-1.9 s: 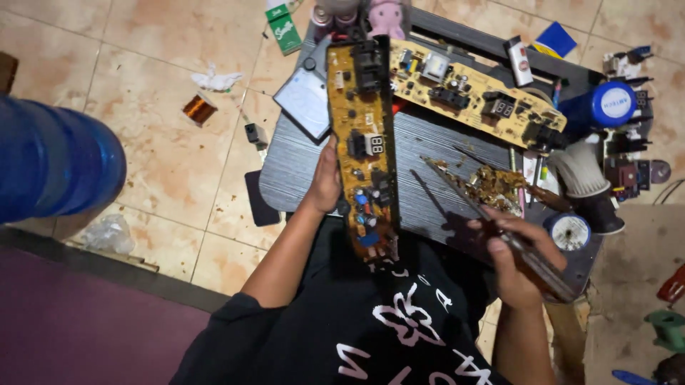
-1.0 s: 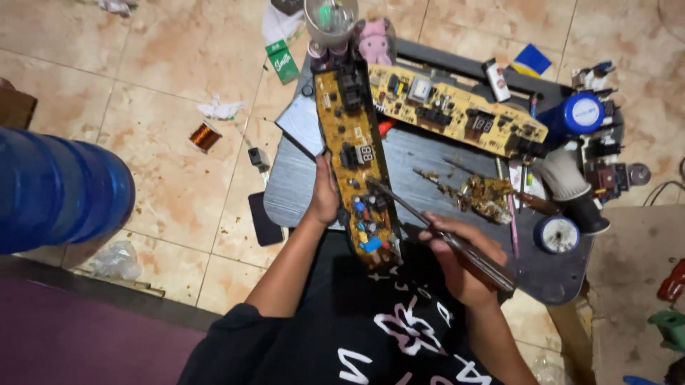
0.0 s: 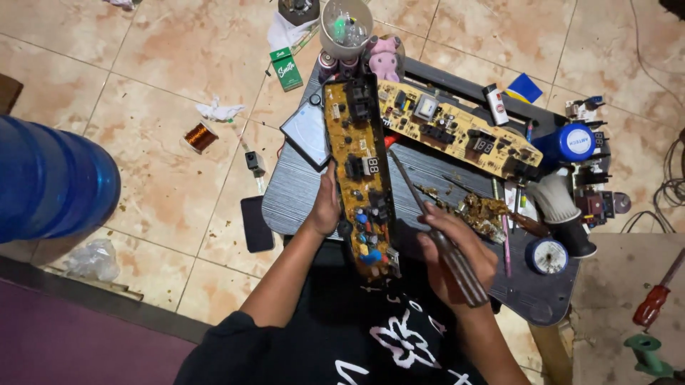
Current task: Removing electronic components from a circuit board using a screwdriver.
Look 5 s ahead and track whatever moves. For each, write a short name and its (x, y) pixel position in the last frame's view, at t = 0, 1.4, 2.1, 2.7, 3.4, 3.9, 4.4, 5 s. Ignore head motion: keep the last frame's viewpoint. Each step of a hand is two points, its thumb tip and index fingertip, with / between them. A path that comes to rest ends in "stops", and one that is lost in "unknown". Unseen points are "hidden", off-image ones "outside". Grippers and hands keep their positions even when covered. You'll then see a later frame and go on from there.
amber circuit board in black housing: (360, 173) (361, 177) (348, 173) (327, 173) (329, 168) (330, 168) (328, 169) (336, 174)
long screwdriver with brown handle: (437, 230) (435, 217) (468, 232) (461, 232) (451, 227) (455, 231) (483, 241) (474, 248)
left hand: (325, 176)/(336, 155) (335, 185)/(333, 164) (327, 181)/(334, 158) (349, 197)/(328, 155) (338, 193)/(342, 165) (329, 195)/(339, 185) (323, 198)/(342, 204) (324, 185)/(338, 211)
right hand: (422, 232)/(425, 222) (427, 224)/(429, 216) (466, 243)/(466, 227) (455, 242)/(457, 228) (454, 237)/(454, 224) (463, 242)/(461, 228) (499, 245)/(489, 236) (493, 247)/(478, 240)

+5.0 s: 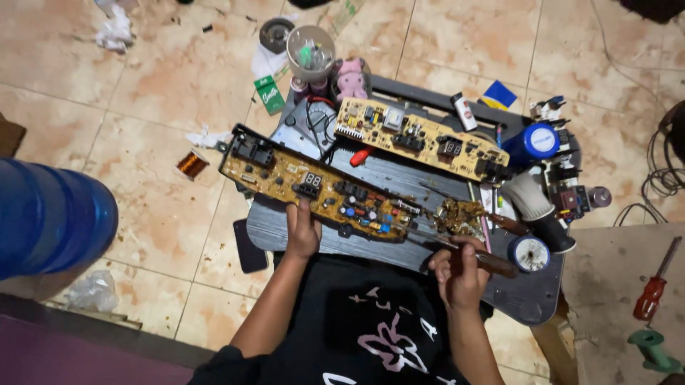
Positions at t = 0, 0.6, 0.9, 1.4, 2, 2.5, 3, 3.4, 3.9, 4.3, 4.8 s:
left hand: (304, 197)/(319, 221) (304, 203)/(306, 225) (307, 201)/(308, 233) (303, 197)/(306, 227) (303, 196)/(303, 223) stops

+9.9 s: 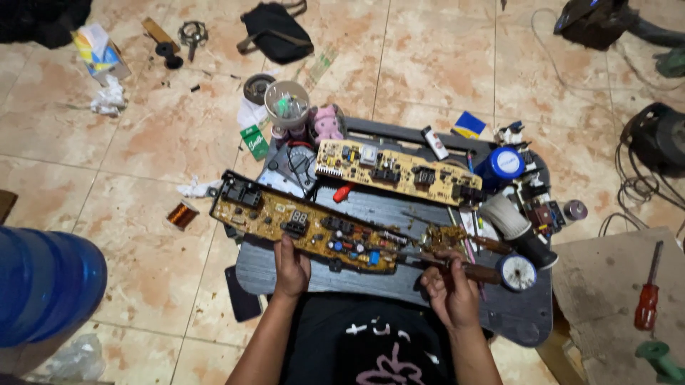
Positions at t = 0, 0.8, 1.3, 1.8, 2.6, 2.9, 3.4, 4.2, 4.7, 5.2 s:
amber circuit board in black housing: (304, 222) (304, 222) (304, 221) (304, 222) (305, 223) (305, 222) (305, 223) (307, 222) (293, 244) (312, 269)
left hand: (287, 236)/(289, 260) (287, 236)/(288, 259) (287, 236)/(286, 259) (287, 236)/(289, 260) (287, 237)/(289, 261) (286, 239)/(290, 261) (284, 241)/(284, 256) (284, 245)/(290, 259) (219, 234)/(291, 214) (283, 237)/(344, 232)
right hand: (457, 259)/(439, 255) (457, 258)/(439, 255) (457, 258)/(440, 254) (457, 259)/(440, 254) (456, 258)/(439, 255) (457, 258)/(439, 255) (458, 259)/(440, 255) (470, 258)/(452, 253) (439, 266)/(428, 256) (432, 275)/(427, 261)

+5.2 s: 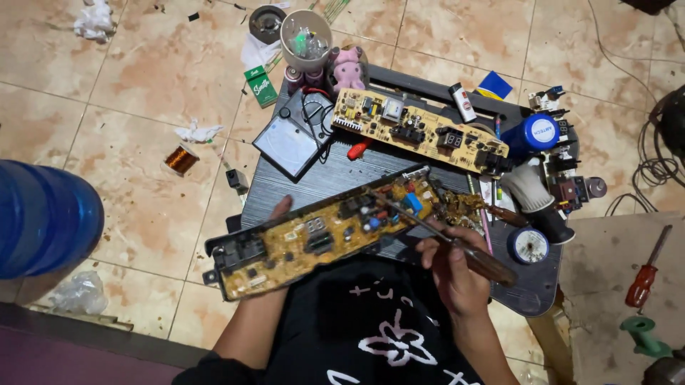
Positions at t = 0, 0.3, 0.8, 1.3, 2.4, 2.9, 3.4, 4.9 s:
amber circuit board in black housing: (324, 232) (355, 222) (366, 184) (350, 172) (342, 175) stops
long screwdriver with brown handle: (447, 240) (474, 234) (477, 240) (444, 222) (400, 221) (395, 220) (388, 213) (401, 217)
left hand: (296, 196)/(360, 196) (317, 205)/(377, 212) (335, 205)/(374, 155) (338, 179)/(343, 149) (327, 175)/(335, 156) (331, 177)/(317, 144) (331, 183)/(310, 151) (314, 175)/(315, 142)
right hand: (453, 249)/(449, 233) (483, 250)/(484, 228) (496, 256)/(485, 238) (459, 264)/(445, 211) (409, 251)/(407, 222) (403, 248)/(400, 221) (395, 243)/(389, 216) (409, 244)/(404, 219)

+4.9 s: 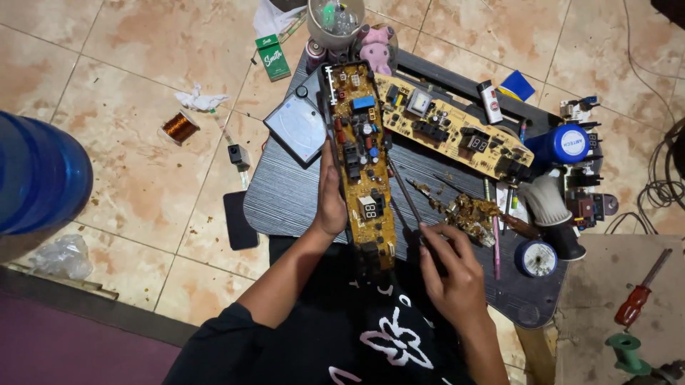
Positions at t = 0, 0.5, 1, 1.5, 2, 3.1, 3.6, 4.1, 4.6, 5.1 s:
amber circuit board in black housing: (360, 170) (360, 174) (361, 170) (361, 170) (362, 169) (369, 175) (374, 176) (366, 196) stops
long screwdriver with brown handle: (420, 222) (414, 215) (404, 212) (399, 212) (398, 210) (431, 222) (407, 213) (405, 217) (392, 223) (397, 218)
left hand: (333, 168)/(335, 131) (337, 176)/(328, 143) (343, 176)/(329, 138) (362, 183)/(335, 134) (366, 186)/(333, 135) (338, 173)/(349, 137) (344, 176)/(361, 139) (339, 178)/(349, 142) (328, 171)/(340, 130) (328, 170)/(342, 128)
right hand: (425, 251)/(424, 225) (417, 245)/(416, 219) (404, 238)/(405, 212) (392, 236)/(395, 213) (393, 231)/(398, 209) (435, 252)/(437, 228) (402, 260)/(413, 213) (413, 261)/(413, 215) (406, 267)/(402, 222) (408, 260)/(405, 221)

